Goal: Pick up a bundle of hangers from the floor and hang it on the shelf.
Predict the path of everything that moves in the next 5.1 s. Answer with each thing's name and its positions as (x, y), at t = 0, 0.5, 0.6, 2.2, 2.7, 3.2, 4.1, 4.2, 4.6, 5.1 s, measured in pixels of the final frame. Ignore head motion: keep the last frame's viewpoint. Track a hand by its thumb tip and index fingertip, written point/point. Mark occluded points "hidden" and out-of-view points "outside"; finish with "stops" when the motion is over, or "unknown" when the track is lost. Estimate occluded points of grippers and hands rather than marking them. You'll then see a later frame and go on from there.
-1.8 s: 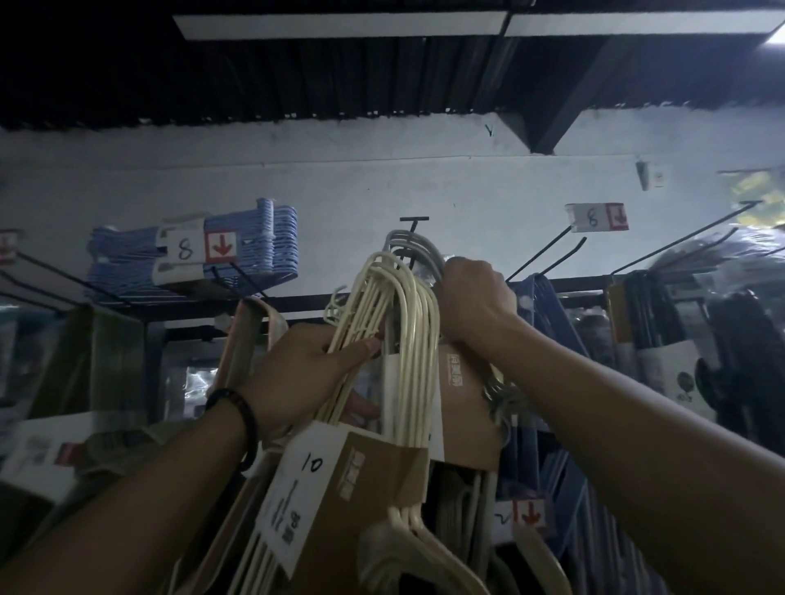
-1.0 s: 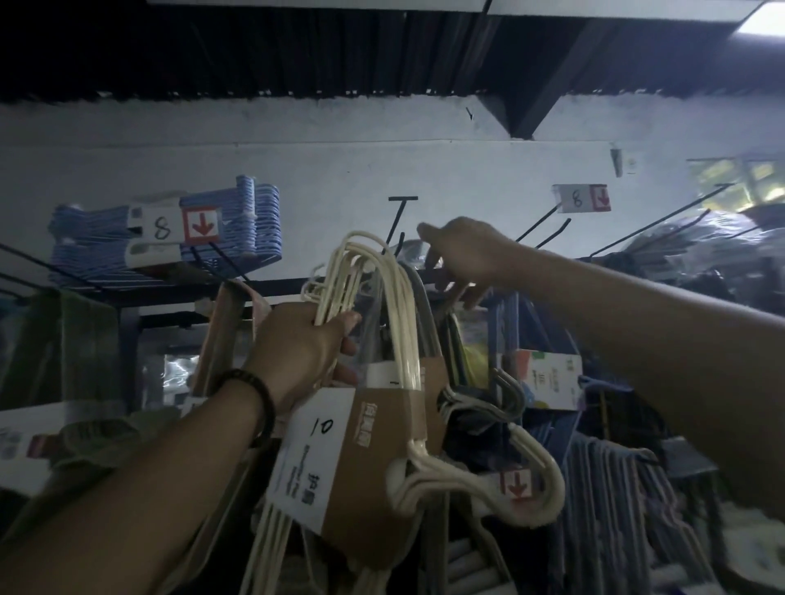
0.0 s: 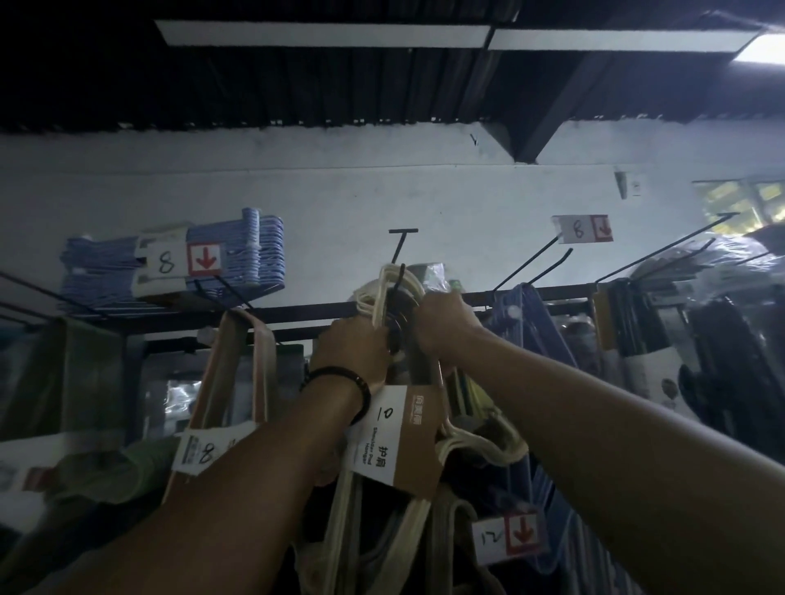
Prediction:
cream hanger bundle with brown sleeve: (397, 436) (415, 452) (416, 454) hidden hidden hidden hidden hidden hidden hidden
left hand: (383, 326)/(372, 342) (377, 403)/(368, 354) (371, 424)/(368, 368) unknown
right hand: (423, 318)/(430, 316) (422, 343)/(431, 341) (418, 340)/(440, 329) unknown

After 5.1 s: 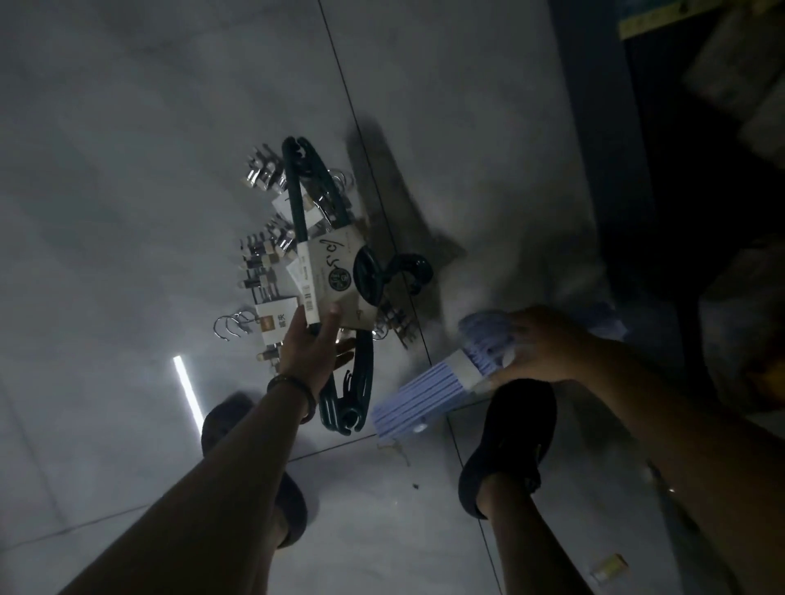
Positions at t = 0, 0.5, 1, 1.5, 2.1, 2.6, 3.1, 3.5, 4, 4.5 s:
dark green hanger bundle: (336, 281) (351, 292) (374, 277) (438, 206) hidden hidden hidden hidden hidden hidden
light blue hanger bundle: (476, 366) (455, 329) (390, 302) (439, 285) hidden hidden hidden hidden hidden hidden
left hand: (338, 307)/(333, 303) (327, 313)/(344, 315) (391, 322)/(368, 315) (450, 323)/(424, 294) unknown
right hand: (485, 387)/(488, 346) (479, 318)/(475, 326) (401, 308)/(388, 316) (500, 307)/(496, 345) unknown

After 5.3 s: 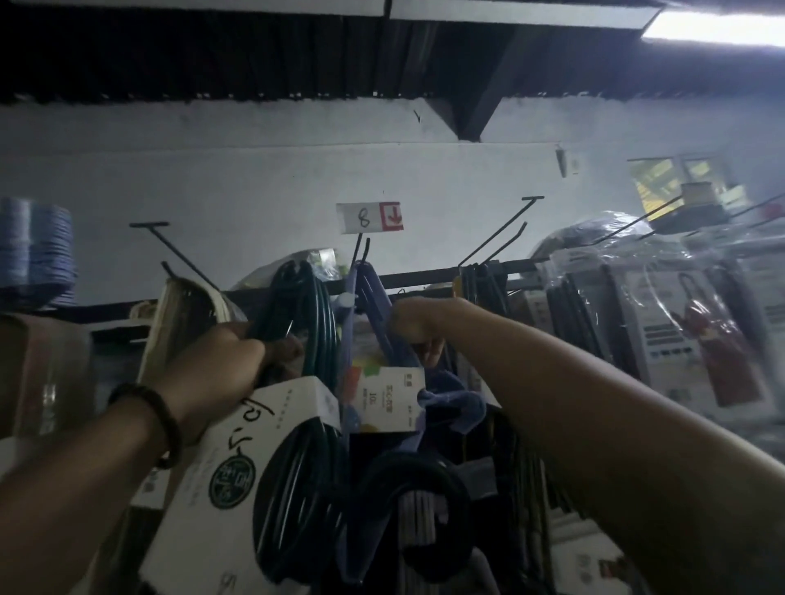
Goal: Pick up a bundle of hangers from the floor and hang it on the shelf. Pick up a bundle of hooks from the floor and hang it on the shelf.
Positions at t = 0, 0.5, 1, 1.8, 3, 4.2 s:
dark green hanger bundle: (260, 472) (479, 401) (549, 353) (512, 370) hidden hidden
left hand: (297, 335)/(301, 350) (427, 303)/(436, 314) (527, 290)/(521, 251) (508, 360)/(498, 334) unknown
right hand: (397, 343)/(403, 343) (457, 291)/(471, 302) (550, 255)/(559, 263) (506, 299)/(514, 287) unknown

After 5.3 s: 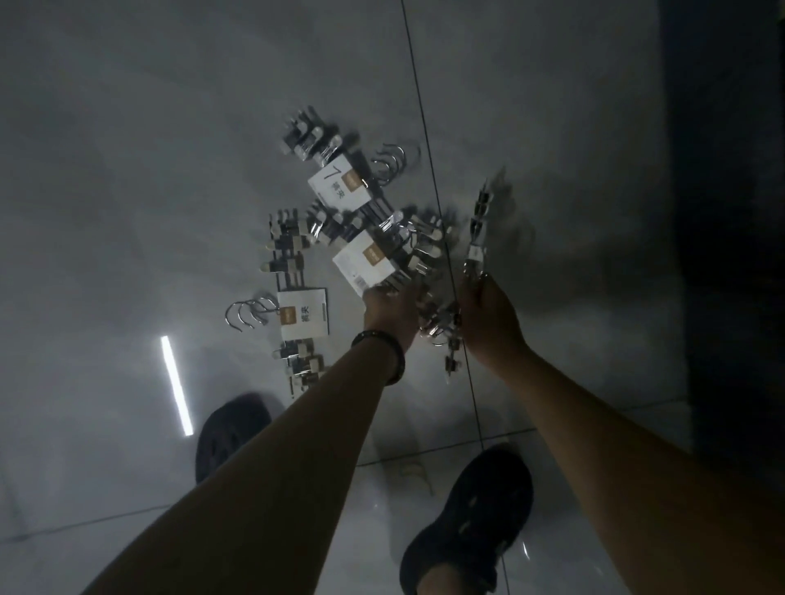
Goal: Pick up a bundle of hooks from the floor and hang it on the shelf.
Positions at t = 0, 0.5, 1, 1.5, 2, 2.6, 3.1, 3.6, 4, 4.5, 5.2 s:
metal clip hanger bundle with white card: (471, 275) (454, 303) (477, 327) (406, 257) (384, 216) (464, 229) (495, 245) (495, 279) (461, 289) (499, 298) hidden
metal clip hanger bundle with white card: (365, 263) (342, 272) (301, 302) (236, 268) (287, 263) (341, 281) (349, 270) (353, 282) (321, 259) (295, 300) hidden
left hand: (413, 281)/(406, 291) (370, 317)/(378, 334) (369, 339)/(321, 347) (278, 319)/(270, 329) (315, 306)/(306, 315) (370, 300)/(370, 320) (379, 297)/(378, 315) (387, 297)/(402, 311) (352, 277)/(363, 290) (326, 287)/(319, 308) unknown
right hand: (463, 272)/(458, 294) (447, 339)/(431, 334) (450, 357)/(443, 368) (390, 266)/(374, 266) (382, 222)/(360, 228) (466, 242)/(426, 239) (502, 255)/(432, 265) (505, 288)/(470, 278) (468, 292)/(440, 293) (487, 313)/(475, 311) unknown

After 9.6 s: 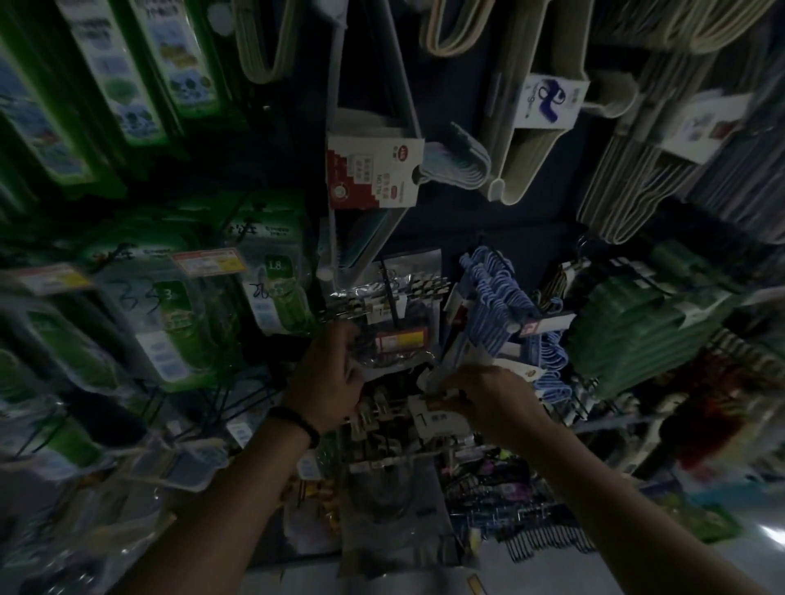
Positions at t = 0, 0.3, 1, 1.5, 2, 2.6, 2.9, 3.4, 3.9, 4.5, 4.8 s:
metal clip hanger bundle with white card: (439, 417) (445, 402) (412, 358) (399, 309) (395, 328) hidden hidden hidden hidden hidden hidden
left hand: (359, 368)/(356, 330) (379, 355)/(391, 336) (388, 309)/(384, 312) (393, 313)/(388, 315) (383, 363)/(371, 358) outside outside outside outside outside outside
right hand: (440, 399)/(436, 382) (454, 397)/(450, 383) (430, 355)/(418, 351) (420, 314)/(411, 308) (418, 341)/(424, 327) outside outside outside outside outside outside

